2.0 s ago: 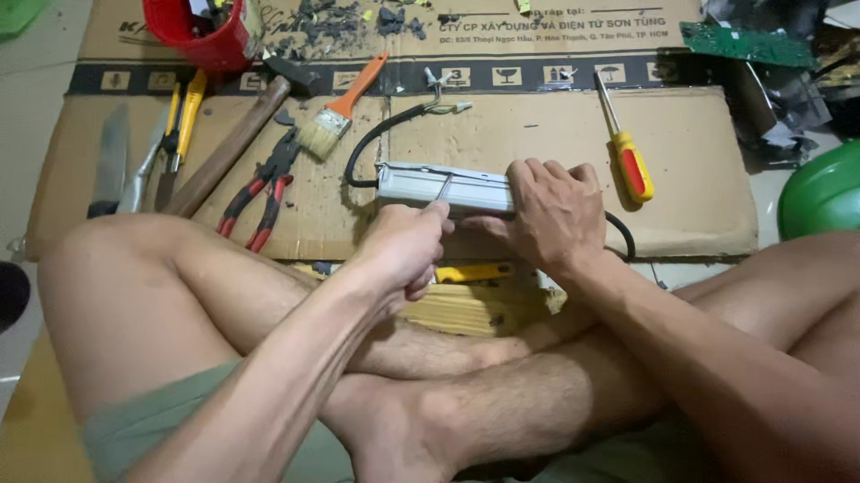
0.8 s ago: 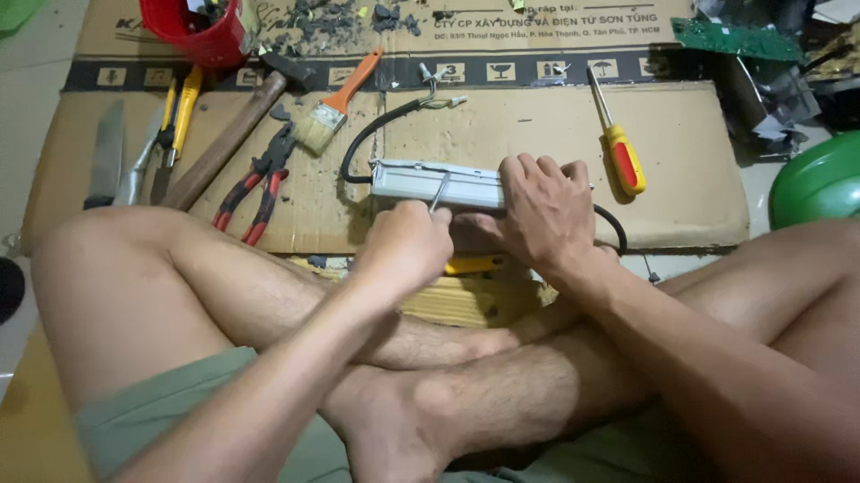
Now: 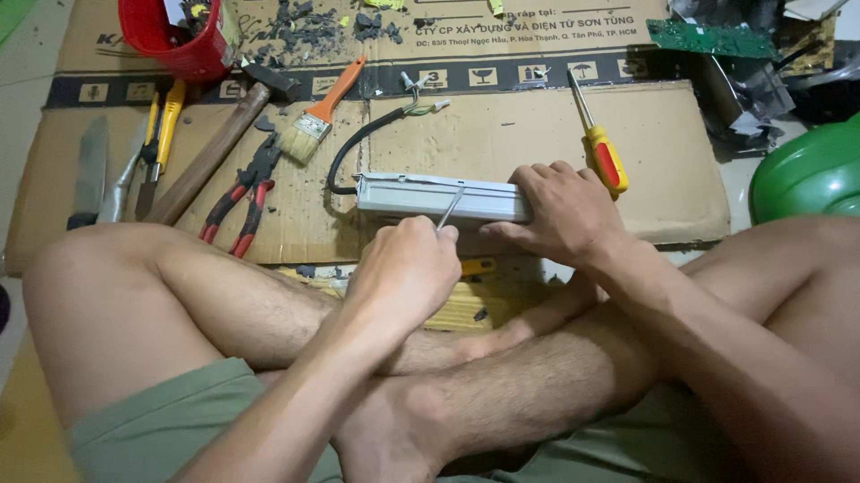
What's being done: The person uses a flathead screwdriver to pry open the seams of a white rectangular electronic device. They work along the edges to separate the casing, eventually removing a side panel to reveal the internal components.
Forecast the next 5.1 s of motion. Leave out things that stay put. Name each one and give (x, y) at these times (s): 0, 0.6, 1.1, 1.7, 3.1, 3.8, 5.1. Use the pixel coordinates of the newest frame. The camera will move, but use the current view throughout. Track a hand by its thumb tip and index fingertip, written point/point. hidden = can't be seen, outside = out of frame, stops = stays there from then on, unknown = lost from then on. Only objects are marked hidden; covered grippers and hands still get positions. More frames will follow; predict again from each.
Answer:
flathead screwdriver with dark handle: (443, 220) (435, 216) (427, 216) (418, 211) (424, 195) stops
left hand: (450, 232)/(436, 257) (434, 219)/(416, 243) (417, 224)/(407, 259) (421, 225)/(400, 261) (418, 205)/(419, 256) (417, 200)/(413, 227) (425, 203)/(423, 235)
right hand: (490, 227)/(516, 193) (503, 231)/(524, 178) (506, 228)/(521, 191) (499, 233)/(526, 197) (493, 228)/(527, 194) (496, 225)/(526, 195) (491, 229)/(517, 160)

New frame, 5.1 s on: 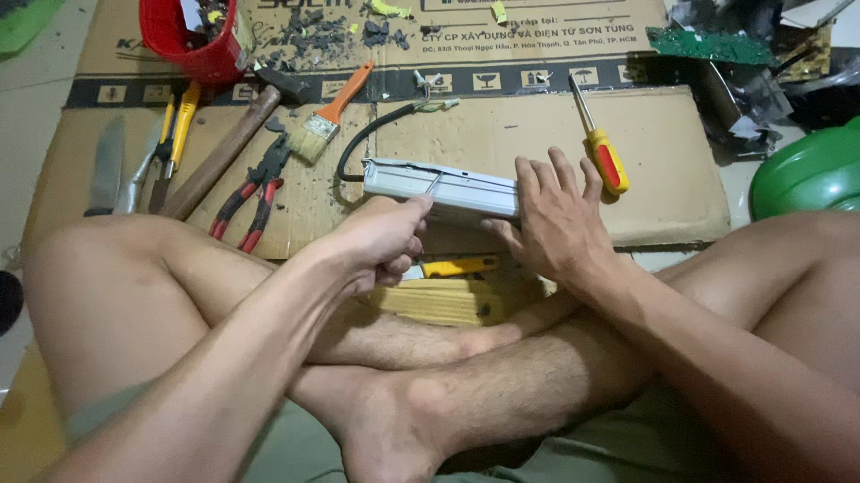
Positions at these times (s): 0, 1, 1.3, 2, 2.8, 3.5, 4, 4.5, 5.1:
white rectangular electronic device with black cables: (465, 192) (463, 195) (463, 195) (465, 187) (461, 193) (462, 189) (461, 193) (462, 191) (477, 206)
flathead screwdriver with dark handle: (429, 193) (441, 208) (442, 207) (447, 198) (425, 208) (426, 199) (426, 201) (422, 202) (423, 227)
left hand: (429, 198)/(427, 230) (440, 217)/(420, 247) (443, 213)/(421, 243) (445, 204)/(452, 242) (442, 232)/(422, 243) (426, 246)/(420, 254) (418, 260)/(414, 264) (444, 242)/(433, 235) (431, 257)/(425, 265)
right hand: (493, 226)/(519, 160) (488, 223)/(515, 193) (487, 220)/(510, 196) (484, 200)/(506, 161) (483, 211)/(507, 187) (480, 206)/(507, 184) (474, 214)/(501, 158) (476, 212)/(501, 156) (508, 192)/(529, 228)

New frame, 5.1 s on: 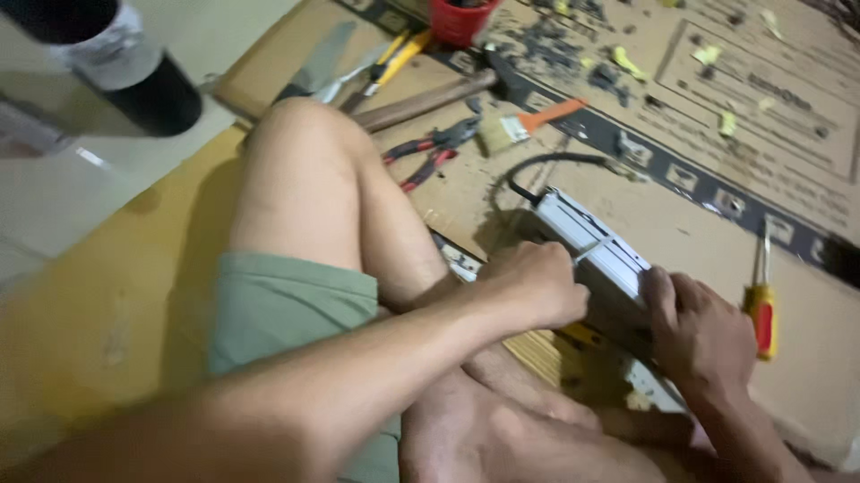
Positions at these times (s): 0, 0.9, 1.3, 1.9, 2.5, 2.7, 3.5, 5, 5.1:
white rectangular electronic device with black cables: (611, 263) (598, 250) (598, 252) (595, 253) (595, 251) (596, 250) (598, 250) (610, 261) (617, 260)
flathead screwdriver with dark handle: (576, 260) (564, 250) (559, 255) (564, 252) (575, 251) (577, 244) (588, 257) (583, 249) (586, 246)
left hand: (575, 293)/(553, 294) (558, 260)/(544, 267) (559, 273)/(544, 263) (561, 265)/(548, 255) (585, 268)/(557, 262) (579, 252)/(538, 272) (592, 263)/(535, 275) (582, 250)/(554, 257) (587, 248)/(562, 258)
right hand: (659, 268)/(651, 309) (646, 254)/(650, 274) (651, 276)/(672, 275) (614, 297)/(660, 283) (614, 291)/(657, 284) (613, 287)/(657, 287) (636, 264)/(649, 273) (604, 275)/(590, 305) (644, 257)/(602, 305)

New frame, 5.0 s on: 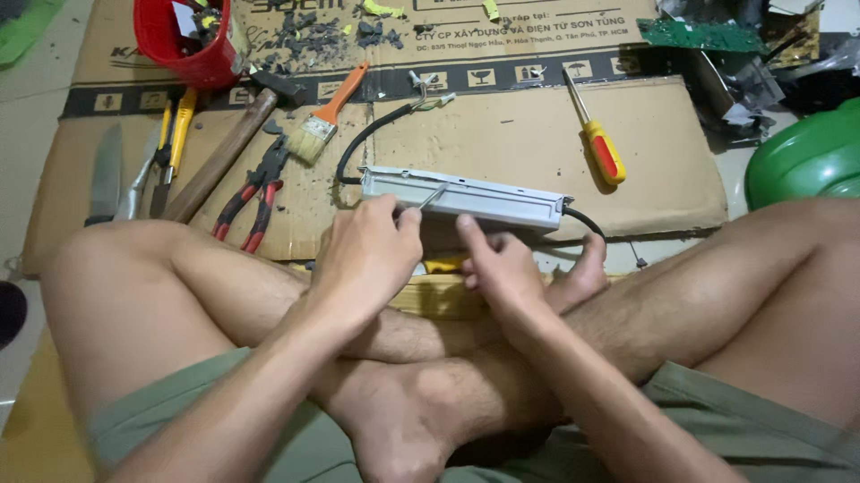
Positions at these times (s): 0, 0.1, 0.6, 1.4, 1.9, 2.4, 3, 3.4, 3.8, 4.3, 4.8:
white rectangular electronic device with black cables: (462, 201) (463, 198) (466, 196) (463, 192) (465, 191) (461, 207) (455, 228) (455, 222) (449, 225) (454, 219) (445, 229)
flathead screwdriver with dark handle: (419, 208) (419, 204) (436, 210) (417, 147) (460, 155) (473, 162) (524, 158) (523, 159) (521, 160) (519, 154) (520, 164)
left hand: (410, 212)/(407, 227) (413, 208)/(413, 223) (438, 220)/(429, 233) (429, 189)/(408, 189) (442, 212)/(432, 173) (454, 195)/(430, 186) (507, 152)/(490, 159) (522, 170)/(500, 171) (503, 158)/(487, 166) (501, 163)/(487, 188) (509, 169)/(510, 199)
right hand: (456, 218)/(475, 246) (466, 188)/(484, 239) (492, 218)/(503, 244) (502, 170)/(549, 212) (524, 173)/(538, 209) (498, 155)/(525, 201) (496, 182)/(544, 203) (495, 178)/(541, 200) (500, 180)/(545, 201) (495, 177)/(546, 201) (494, 184)/(539, 200)

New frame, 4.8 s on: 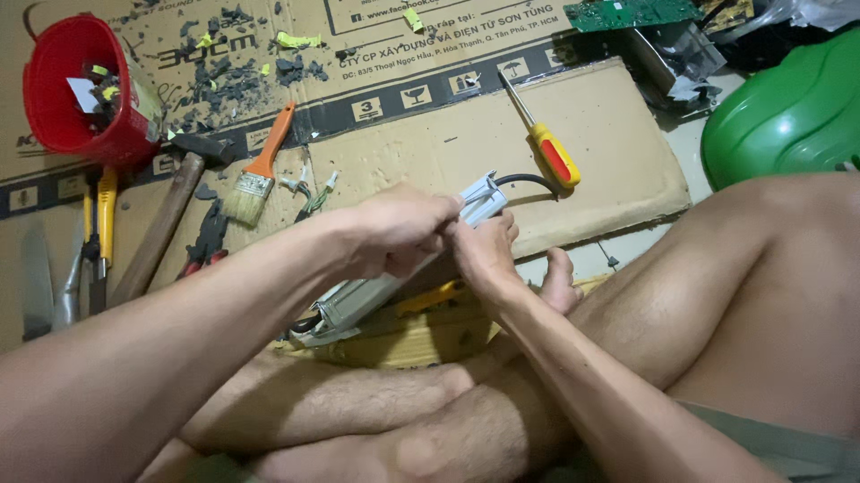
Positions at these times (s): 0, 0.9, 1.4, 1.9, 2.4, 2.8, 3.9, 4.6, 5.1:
white rectangular electronic device with black cables: (408, 266) (409, 263) (415, 259) (416, 256) (421, 251) (419, 254) (411, 263) hidden hidden
left hand: (455, 208)/(461, 243) (456, 202)/(448, 227) (459, 205)/(444, 221) (499, 164)/(493, 174) (490, 189)/(477, 193) (589, 139)/(568, 151) (452, 201)/(445, 208) (485, 180)/(477, 172) (602, 201)/(522, 129)
right hand: (448, 213)/(500, 215) (450, 204)/(496, 211) (452, 210)/(504, 212) (439, 202)/(504, 214) (447, 214)/(496, 215) (405, 162)/(465, 157) (451, 195)/(501, 207) (440, 207)/(492, 204) (460, 221)/(478, 188)

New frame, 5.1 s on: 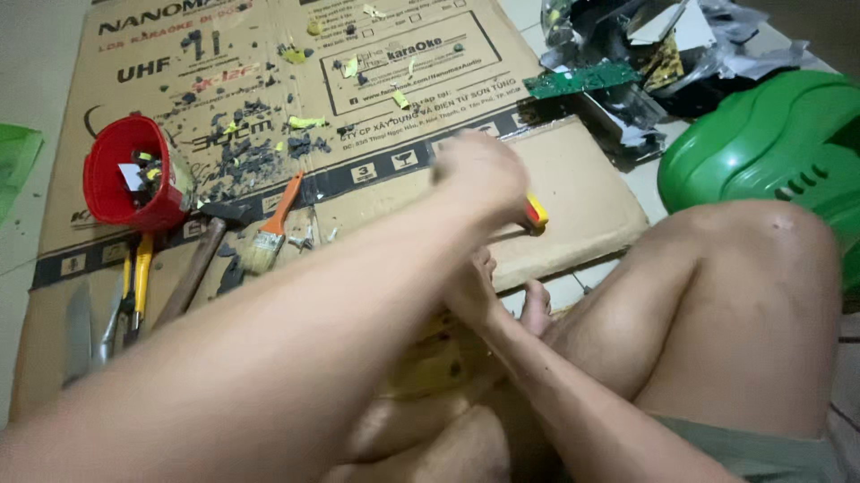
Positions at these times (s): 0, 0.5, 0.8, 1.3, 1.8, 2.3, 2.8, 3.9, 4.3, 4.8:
white rectangular electronic device with black cables: hidden (405, 291) (403, 297) (406, 295) (404, 296) (377, 267) (378, 265) (380, 260) (382, 263) (373, 277)
flathead screwdriver with dark handle: hidden (438, 239) (425, 257) (401, 289) (375, 325) (365, 320) (395, 299) (344, 273) (344, 283) (319, 314)
left hand: (554, 235)/(484, 181) (430, 246)/(412, 250) (464, 191)/(451, 205) (426, 223)/(411, 235) (380, 340)/(380, 345) (361, 331)/(368, 333) (389, 312)/(396, 315) (345, 300)/(340, 317) (342, 298)/(352, 323) (317, 323)/(320, 340)
right hand: (445, 263)/(461, 234) (428, 245)/(478, 251) (429, 257)/(480, 252) (433, 251)/(483, 251) (431, 294)/(431, 242) (407, 284)/(445, 249) (429, 277)/(468, 252) (398, 270)/(417, 250) (400, 271)/(422, 250) (408, 288)/(425, 261)

